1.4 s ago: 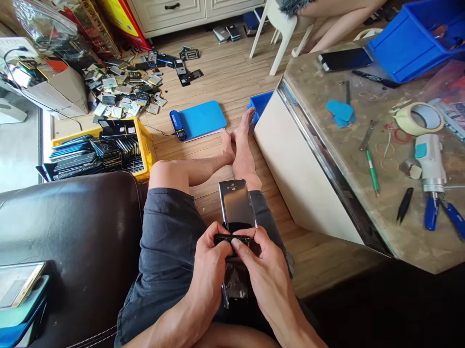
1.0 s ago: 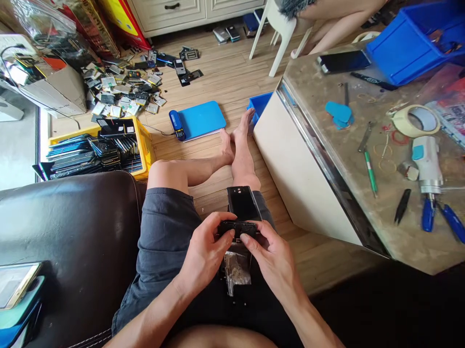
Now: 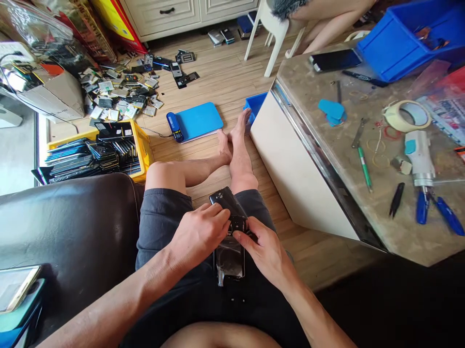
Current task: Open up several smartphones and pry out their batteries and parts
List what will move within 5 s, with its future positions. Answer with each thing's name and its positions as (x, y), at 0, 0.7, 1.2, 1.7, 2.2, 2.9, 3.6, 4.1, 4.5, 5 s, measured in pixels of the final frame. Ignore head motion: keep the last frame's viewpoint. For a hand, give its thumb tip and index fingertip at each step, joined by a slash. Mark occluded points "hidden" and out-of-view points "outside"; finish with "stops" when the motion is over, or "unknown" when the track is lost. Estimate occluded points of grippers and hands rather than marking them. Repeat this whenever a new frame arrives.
black smartphone: (230, 250) (231, 249) (237, 247) (236, 245) (235, 246) (232, 247) (232, 246) (232, 243) (234, 237) (224, 215)
left hand: (227, 219)/(224, 224) (227, 218)/(231, 218) (232, 220)/(231, 218) (232, 217)/(226, 227) (225, 211)/(217, 229) (232, 215)/(225, 226) (230, 227)/(230, 224) (228, 251)/(229, 217) (237, 242)/(226, 221) (224, 218)/(218, 215)
right hand: (234, 228)/(240, 239) (234, 226)/(240, 239) (244, 218)/(248, 236) (239, 214)/(241, 232) (237, 213)/(236, 225) (241, 212)/(243, 232) (231, 220)/(236, 230) (240, 208)/(244, 229) (243, 205)/(247, 225) (237, 212)/(234, 212)

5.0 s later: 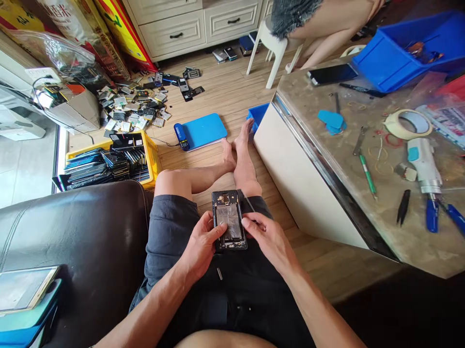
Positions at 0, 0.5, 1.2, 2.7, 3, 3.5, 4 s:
black smartphone: (229, 220) (229, 215) (232, 212) (221, 210) (222, 211) (223, 213) (226, 221)
glossy black phone back cover: (245, 204) (245, 204) hidden (221, 209) (223, 210) (224, 212) (227, 220)
left hand: (229, 223)/(223, 220) (235, 232)/(226, 218) (238, 233)/(229, 212) (201, 188)/(235, 193) (202, 190)/(236, 195) (205, 192)/(238, 197) (216, 196)/(244, 209)
right hand: (241, 218)/(239, 218) (232, 228)/(235, 219) (234, 230)/(233, 218) (232, 226)/(231, 221) (232, 225)/(233, 224) (230, 228)/(233, 227) (255, 210)/(252, 217)

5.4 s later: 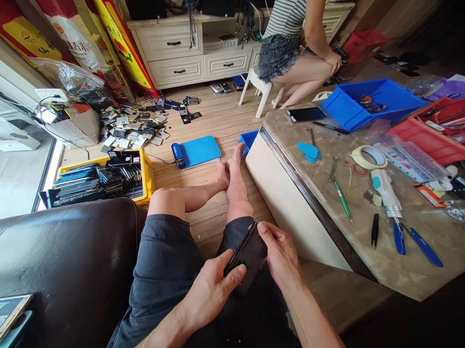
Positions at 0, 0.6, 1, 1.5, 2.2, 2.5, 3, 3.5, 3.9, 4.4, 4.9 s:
black smartphone: (247, 259) (234, 240) (232, 239) (222, 259) (227, 278) (213, 277) (201, 276) (210, 275) (217, 278) (217, 260) (214, 241)
glossy black phone back cover: (248, 260) (234, 240) (232, 239) (222, 259) (227, 278) (212, 277) (200, 278) (208, 278) (215, 281) (217, 260) (214, 241)
left hand: (247, 265)/(244, 273) (228, 238)/(228, 250) (220, 233)/(223, 252) (217, 222)/(214, 234) (232, 249)/(225, 257) (219, 251)/(215, 261) (208, 258)/(202, 264) (213, 263)/(204, 260) (212, 254)/(209, 249) (204, 230)/(205, 228) (213, 234)/(216, 238)
right hand: (257, 223)/(255, 239) (237, 235)/(243, 262) (232, 238)/(237, 276) (222, 280)/(240, 298) (232, 255)/(237, 273) (211, 274)/(222, 285) (209, 271)/(214, 296) (220, 280)/(232, 305) (228, 287)/(238, 311) (236, 279)/(243, 307) (238, 258)/(246, 288)

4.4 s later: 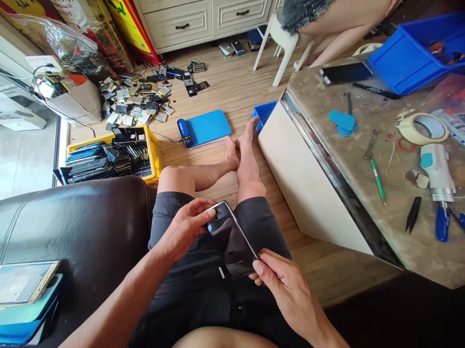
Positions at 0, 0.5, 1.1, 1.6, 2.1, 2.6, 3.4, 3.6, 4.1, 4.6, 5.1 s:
black smartphone: (232, 240) (229, 220) (237, 216) (238, 213) (238, 212) (237, 204) (255, 224) (257, 225) (265, 232) (263, 228) (262, 227)
glossy black phone back cover: (232, 240) (229, 220) (237, 216) (238, 213) (238, 212) hidden hidden hidden hidden hidden hidden
left hand: (218, 210)/(218, 207) (229, 214)/(231, 218) (220, 188)/(244, 193) (217, 186)/(254, 197) (228, 190)/(246, 191) (244, 206)/(235, 176) (244, 219)/(244, 233) (246, 223)/(245, 236) (251, 233)/(247, 247) (254, 228)/(253, 237) (254, 227)/(251, 237)
right hand: (252, 259)/(259, 284) (256, 239)/(263, 268) (264, 234)/(255, 268) (261, 236)/(241, 259) (246, 239)/(224, 263) (252, 241)/(248, 214) (277, 213)/(264, 207) (278, 211)/(264, 207) (293, 204)/(275, 215) (289, 202)/(272, 216) (289, 201)/(269, 211)

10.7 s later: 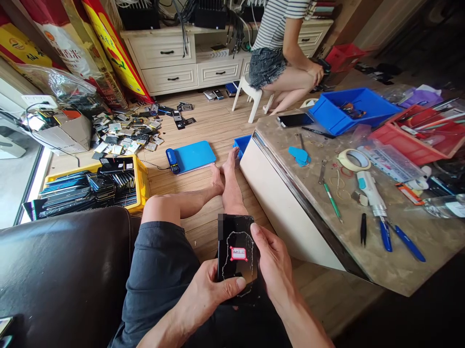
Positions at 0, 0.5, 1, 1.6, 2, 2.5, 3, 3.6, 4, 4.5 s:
black smartphone: (238, 255) (235, 253) (233, 251) (233, 251) (233, 252) (233, 252) (233, 251) (233, 250) (226, 242) (199, 221)
left hand: (249, 278)/(246, 286) (248, 274)/(244, 284) (245, 271)/(240, 281) (246, 270)/(240, 281) (246, 272)/(241, 282) (244, 271)/(241, 278) (245, 269)/(239, 278) (245, 268)/(240, 278) (232, 255)/(233, 246) (204, 231)/(205, 225)
right hand: (251, 224)/(248, 246) (254, 219)/(251, 247) (249, 224)/(246, 250) (249, 225)/(249, 250) (249, 224)/(247, 251) (248, 224)/(247, 249) (249, 224)/(244, 249) (248, 225)/(243, 248) (243, 228)/(237, 242) (229, 238)/(224, 245)

